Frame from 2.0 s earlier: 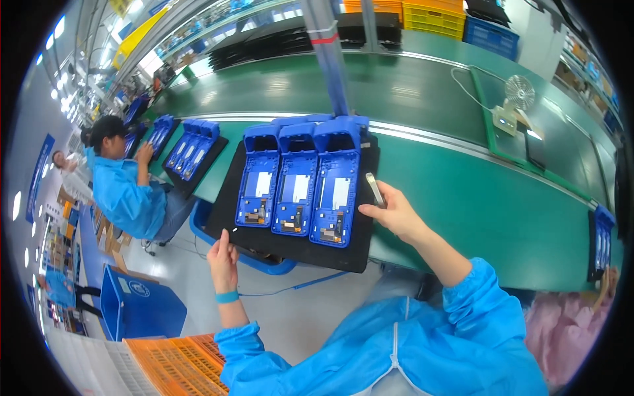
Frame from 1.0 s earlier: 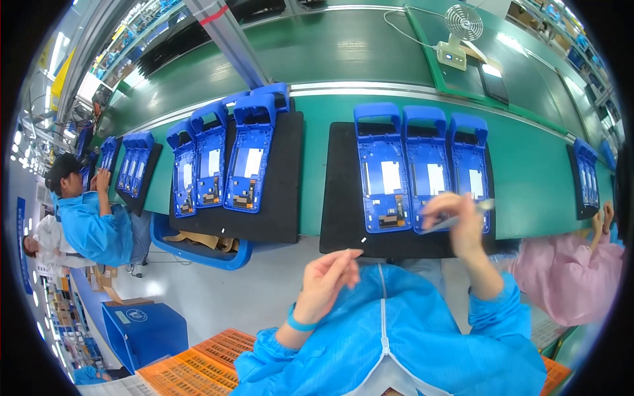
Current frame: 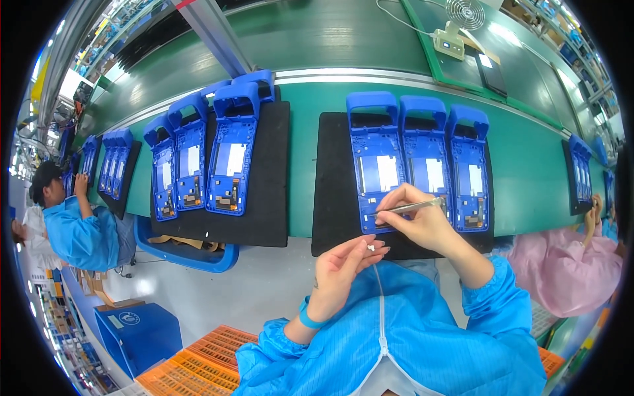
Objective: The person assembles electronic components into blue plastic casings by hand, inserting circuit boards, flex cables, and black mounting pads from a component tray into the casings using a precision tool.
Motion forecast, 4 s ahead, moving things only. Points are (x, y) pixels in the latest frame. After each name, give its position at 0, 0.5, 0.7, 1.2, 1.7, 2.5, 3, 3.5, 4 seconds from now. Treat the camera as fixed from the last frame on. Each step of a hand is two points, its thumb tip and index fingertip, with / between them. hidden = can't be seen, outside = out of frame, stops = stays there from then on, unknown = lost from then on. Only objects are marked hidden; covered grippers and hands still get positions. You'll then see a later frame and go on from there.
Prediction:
metal tweezers: (409, 208) (409, 206) (409, 207) (446, 211) (439, 205) (457, 209) stops
left hand: (362, 245)/(373, 234) (363, 244)/(373, 233) (363, 245)/(374, 233) (388, 247)/(393, 234) (397, 238)/(400, 224) (410, 234)/(413, 224) stops
right hand: (385, 216)/(387, 210) (384, 215)/(388, 210) (385, 217)/(389, 212) (423, 217)/(428, 213) (420, 208)/(424, 205) (434, 213)/(440, 210) stops

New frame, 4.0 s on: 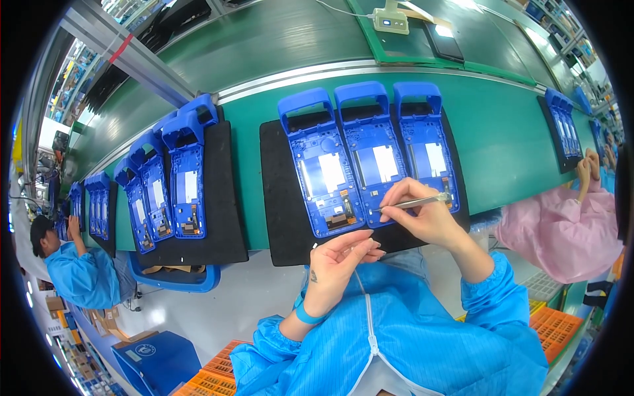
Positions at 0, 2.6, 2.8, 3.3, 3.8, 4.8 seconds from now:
metal tweezers: (414, 203) (466, 198) (471, 217) (491, 198) (490, 197) (263, 150)
small white strip of adhesive pads: hidden hidden (409, 231) (428, 230) (427, 230) hidden
left hand: (366, 245)/(371, 231) (417, 232)/(419, 221) (427, 229)/(430, 217) (448, 227)/(438, 203) (447, 228)/(437, 204) (148, 269)/(152, 259)
right hand: (389, 211)/(393, 206) (444, 203)/(451, 200) (448, 225)/(457, 218) (471, 195)/(478, 195) (471, 196)/(479, 196) (257, 173)/(260, 172)

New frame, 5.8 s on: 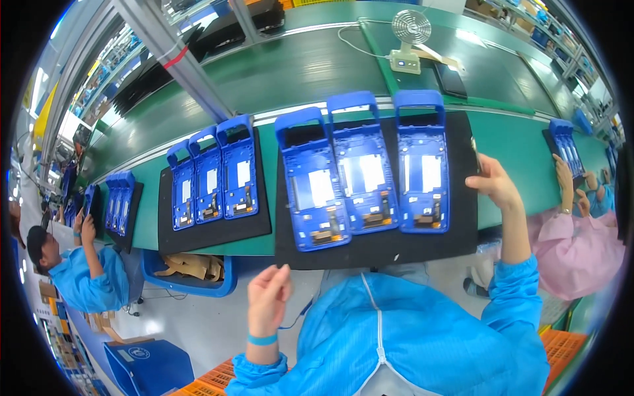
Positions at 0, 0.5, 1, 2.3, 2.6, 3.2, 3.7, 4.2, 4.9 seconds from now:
metal tweezers: (477, 158) (478, 162) (489, 168) (490, 147) (396, 217) (370, 221) (370, 218) (368, 217) (391, 218)
black foam tray with three blue casings: hidden hidden (393, 246) (542, 154) stops
black foam tray with three blue casings: (374, 188) (389, 185) (400, 182) (384, 186) stops
left hand: (282, 269)/(284, 281) (293, 228)/(297, 235) (331, 211)/(328, 221) (293, 244)/(292, 233) (321, 252)/(331, 243) unknown
right hand: (465, 182)/(464, 164) (467, 174)/(468, 171) (479, 174)/(481, 176) (473, 152)/(473, 148) (376, 213)/(369, 213) (350, 228)/(353, 225) (351, 227)/(353, 223) (349, 226)/(353, 222) (372, 235)/(374, 228)

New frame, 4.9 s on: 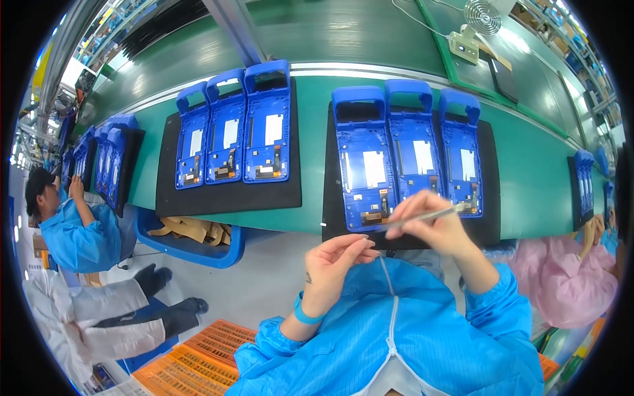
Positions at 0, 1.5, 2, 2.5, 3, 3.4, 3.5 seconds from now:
metal tweezers: (424, 217) hidden (434, 214) (447, 205) stops

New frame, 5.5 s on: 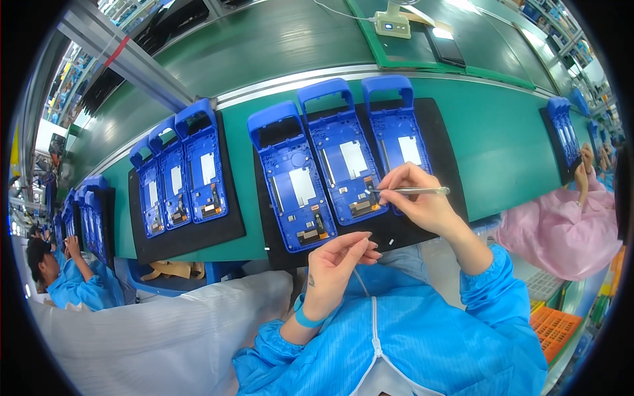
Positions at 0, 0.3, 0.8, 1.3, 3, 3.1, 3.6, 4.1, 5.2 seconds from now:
metal tweezers: (411, 191) (426, 190) (438, 198) (437, 196) (460, 193) (460, 196) (455, 213) (250, 177) (340, 164)
black foam tray with three blue casings: (181, 188) (181, 188) (181, 188) (181, 188) (181, 188) (181, 188) (181, 188) (181, 188) (233, 209)
right hand: (387, 194)/(395, 188) (402, 194)/(409, 189) (414, 201)/(421, 197) (412, 200)/(420, 195) (440, 190)/(448, 189) unknown

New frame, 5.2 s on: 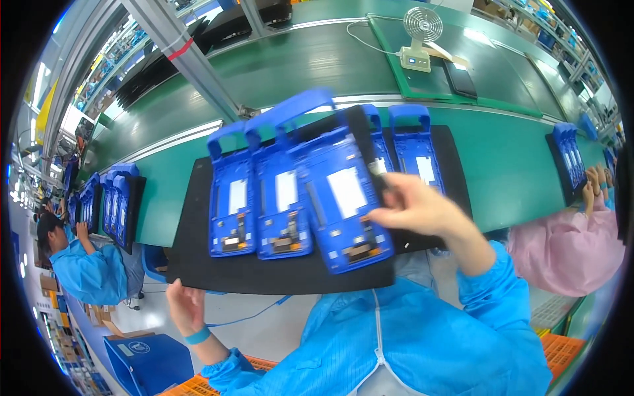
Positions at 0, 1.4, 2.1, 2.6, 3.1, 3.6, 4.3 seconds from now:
metal tweezers: (381, 175) (383, 208) (422, 206) (419, 206) (421, 210) (431, 209) (480, 173)
black foam tray with three blue casings: (284, 208) (370, 180) stops
small white strip of adhesive pads: hidden (350, 238) (355, 246) (364, 242) (379, 232) (371, 236) hidden
left hand: (175, 276)/(182, 281) (339, 239)/(351, 227) (365, 240)/(371, 229) (375, 237)/(382, 225) (375, 231)/(381, 221) (384, 232)/(390, 225) (273, 197)/(283, 200)
right hand: (373, 220)/(371, 199) (360, 213)/(366, 208) (398, 212)/(405, 207) (397, 207)/(402, 203) (400, 218)/(407, 211) (407, 210)/(413, 204) (463, 173)/(462, 179)

